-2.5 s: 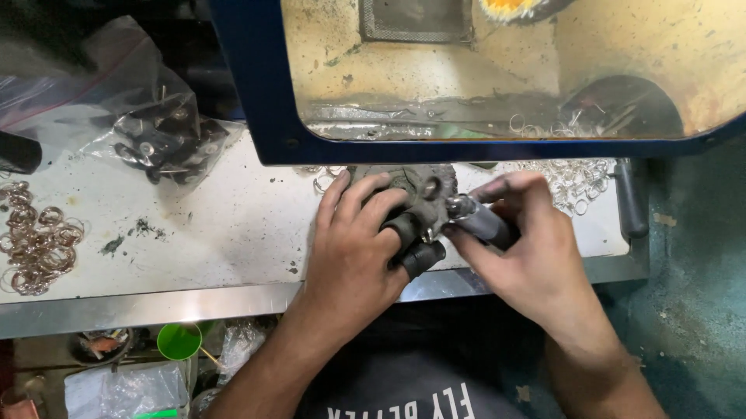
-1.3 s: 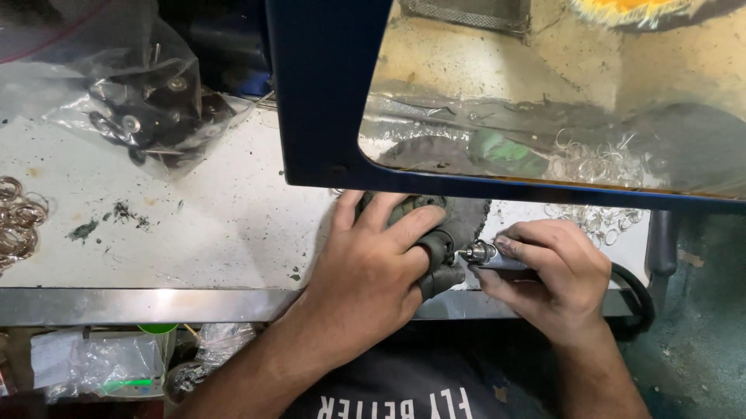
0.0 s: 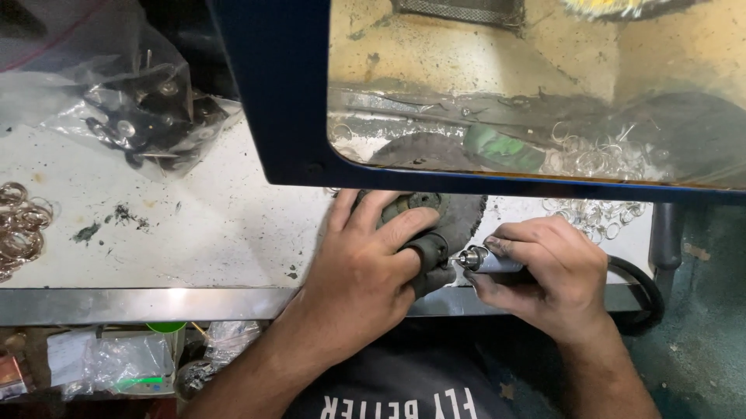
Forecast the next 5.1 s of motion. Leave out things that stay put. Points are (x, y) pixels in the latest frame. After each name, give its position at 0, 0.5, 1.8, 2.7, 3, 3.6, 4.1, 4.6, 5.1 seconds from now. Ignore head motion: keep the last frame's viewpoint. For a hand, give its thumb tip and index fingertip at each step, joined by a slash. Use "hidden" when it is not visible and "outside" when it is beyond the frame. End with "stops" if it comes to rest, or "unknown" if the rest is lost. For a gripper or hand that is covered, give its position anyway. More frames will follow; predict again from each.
grey rotary handpiece with small brush: (497, 261) (497, 260) (545, 250) (532, 243) (531, 242) (530, 257) (502, 260) (498, 255) (556, 262)
left hand: (401, 267)/(410, 268) (400, 270)/(410, 268) (410, 267)/(412, 270) (444, 281)/(409, 259) (443, 279)/(408, 259) (467, 290)/(426, 258) (464, 283)/(453, 240) (463, 281)/(431, 247) (467, 287)/(422, 247)
right hand: (471, 270)/(495, 246) (471, 272)/(497, 245) (513, 254)/(557, 238) (506, 246)/(546, 232) (506, 246)/(545, 229) (504, 255)/(537, 242) (472, 271)/(505, 239) (473, 264)/(494, 240) (532, 254)/(571, 248)

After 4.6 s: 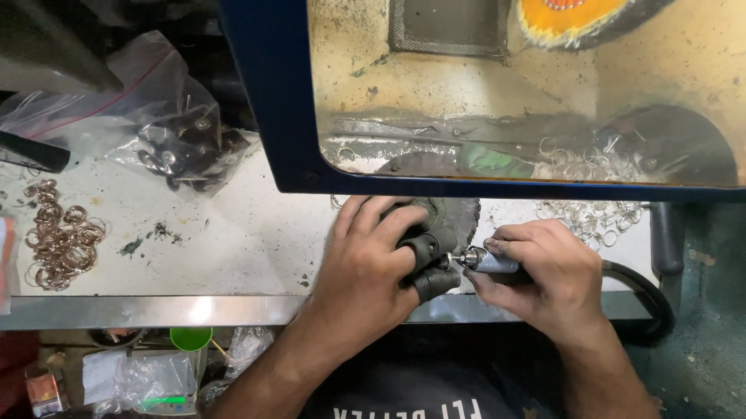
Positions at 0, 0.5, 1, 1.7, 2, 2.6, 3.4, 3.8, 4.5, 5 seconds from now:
grey rotary handpiece with small brush: (494, 262) (550, 266) (554, 263) (576, 273) (683, 271) (683, 234) (685, 255) (636, 240) (653, 234) (546, 255)
small silver ring: (444, 262) (449, 258) (427, 258) hidden hidden hidden hidden hidden hidden hidden
left hand: (458, 284)/(427, 253) (461, 289)/(419, 254) (436, 285)/(414, 244) (356, 287)/(343, 249) (418, 295)/(412, 261) (409, 294)/(408, 259) (410, 297)/(408, 259) (408, 296)/(413, 258) (411, 292)/(418, 257) (421, 296)/(416, 253)
right hand: (471, 271)/(489, 248) (527, 260)/(563, 253) (536, 256)/(566, 251) (544, 272)/(588, 262) (635, 260)/(687, 255) (664, 235)/(696, 213) (654, 244)/(683, 222) (600, 241)/(634, 212) (612, 236)/(654, 210) (517, 265)/(534, 231)

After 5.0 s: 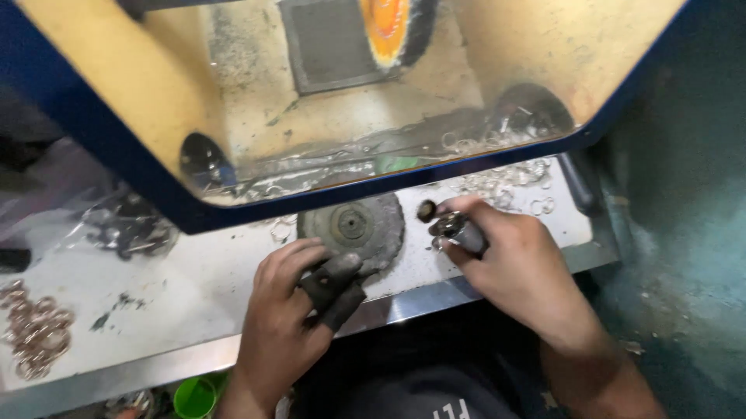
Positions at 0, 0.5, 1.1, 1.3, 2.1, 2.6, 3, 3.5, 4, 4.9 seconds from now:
grey rotary handpiece with small brush: (464, 233) (416, 224) (464, 213) (462, 202) (452, 197) (446, 198) (422, 218) (441, 236) (427, 254) (428, 252)
small silver ring: (441, 243) (385, 258) (381, 263) (383, 262) (385, 262) (386, 261) (383, 263) (375, 263) (377, 264) (381, 261)
left hand: (357, 295)/(339, 258) (377, 283)/(363, 262) (389, 276)/(360, 273) (393, 278)/(365, 266) (384, 276)/(367, 261) (389, 278)/(369, 254) (369, 281)/(365, 264) (390, 275)/(368, 251) (387, 275)/(380, 243) (389, 270)/(371, 244)
right hand: (444, 248)/(447, 214) (395, 251)/(406, 195) (464, 221)/(471, 197) (450, 209)/(465, 184) (438, 206)/(458, 184) (436, 209)/(459, 181) (396, 265)/(423, 194) (442, 247)/(444, 223) (412, 266)/(421, 239) (412, 262)/(424, 239)

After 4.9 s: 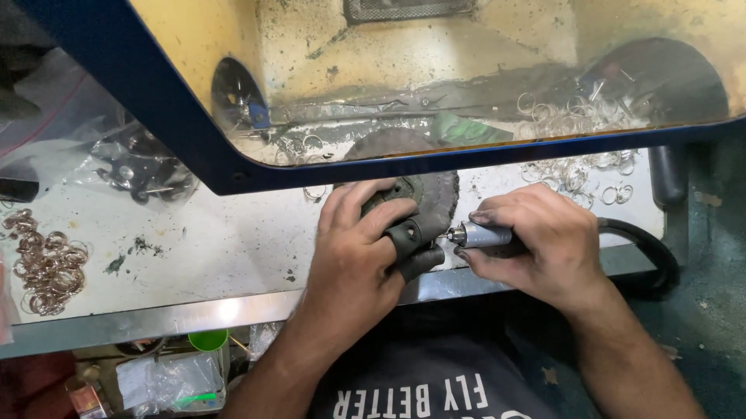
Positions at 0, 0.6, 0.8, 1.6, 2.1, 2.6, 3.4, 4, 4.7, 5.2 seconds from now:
left hand: (443, 254)/(424, 222) (440, 252)/(420, 222) (441, 253)/(421, 225) (413, 250)/(405, 252) (419, 248)/(409, 247) (429, 253)/(406, 248) (431, 254)/(412, 252) (437, 254)/(419, 237) (443, 254)/(428, 237) (446, 258)/(432, 233)
right hand: (462, 243)/(480, 220) (458, 245)/(476, 219) (458, 245)/(476, 219) (460, 249)/(478, 220) (456, 250)/(476, 223) (477, 237)/(494, 221) (459, 257)/(481, 222) (459, 252)/(486, 224) stops

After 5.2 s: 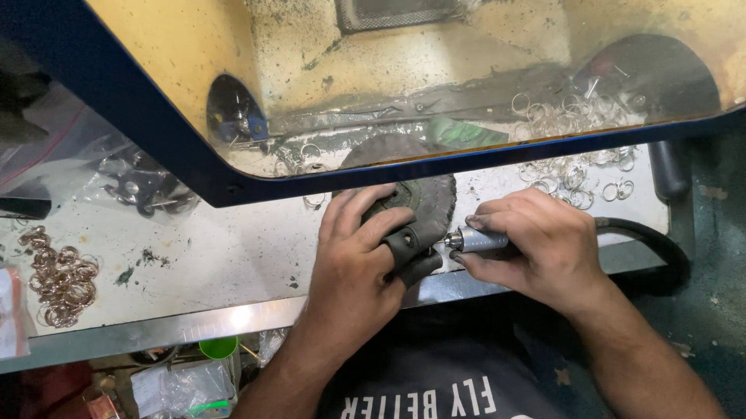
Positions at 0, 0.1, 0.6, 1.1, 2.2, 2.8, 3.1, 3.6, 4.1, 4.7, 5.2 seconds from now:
grey rotary handpiece with small brush: (479, 240) (478, 239) (478, 241) (481, 243) (481, 244) (477, 239) (478, 242) (527, 223) (526, 223) (527, 228) (532, 233)
left hand: (442, 261)/(426, 237) (440, 258)/(428, 233) (442, 261)/(421, 242) (435, 256)/(422, 234) (440, 257)/(432, 232) (436, 257)/(414, 242) (436, 260)/(417, 245) (441, 266)/(410, 237) (427, 262)/(408, 257) (434, 276)/(426, 230) (325, 202)/(269, 187)
right hand: (457, 249)/(478, 223) (455, 250)/(476, 223) (455, 250)/(478, 225) (458, 254)/(479, 229) (460, 252)/(482, 227) (453, 251)/(472, 224) (453, 254)/(473, 226) (501, 228)/(535, 206) (505, 222)/(532, 209) (506, 229)/(534, 210) (508, 232)/(537, 215)

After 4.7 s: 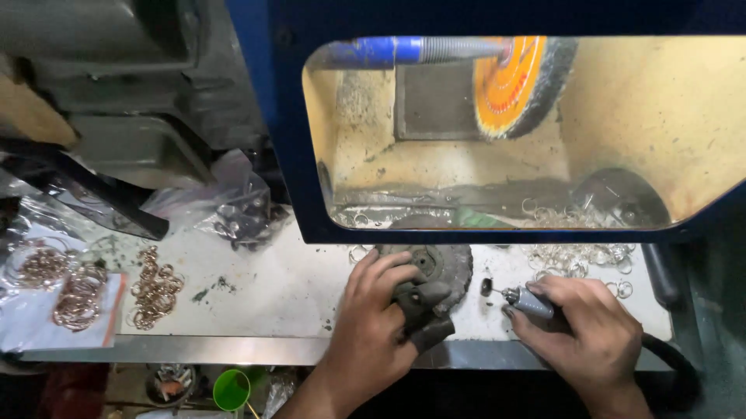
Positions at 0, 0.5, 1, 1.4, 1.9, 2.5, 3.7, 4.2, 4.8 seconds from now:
grey rotary handpiece with small brush: (530, 304) (534, 308) (540, 310) (547, 310) (673, 316) (636, 283) (622, 289) (474, 295) (444, 288)
left hand: (447, 329)/(443, 288) (367, 257)/(328, 240) (402, 300)/(381, 219) (362, 289)/(365, 262) (420, 351)/(419, 324) (406, 340)/(411, 318) (418, 343)/(418, 311) (412, 336)/(414, 308) (416, 348)/(410, 318)
right hand: (513, 303)/(536, 288) (513, 305)/(538, 293) (523, 302)/(543, 296) (526, 304)/(550, 298) (630, 299)/(689, 295) (613, 285)/(642, 265) (597, 292)/(620, 258) (465, 311)/(474, 285) (438, 316)/(436, 283)

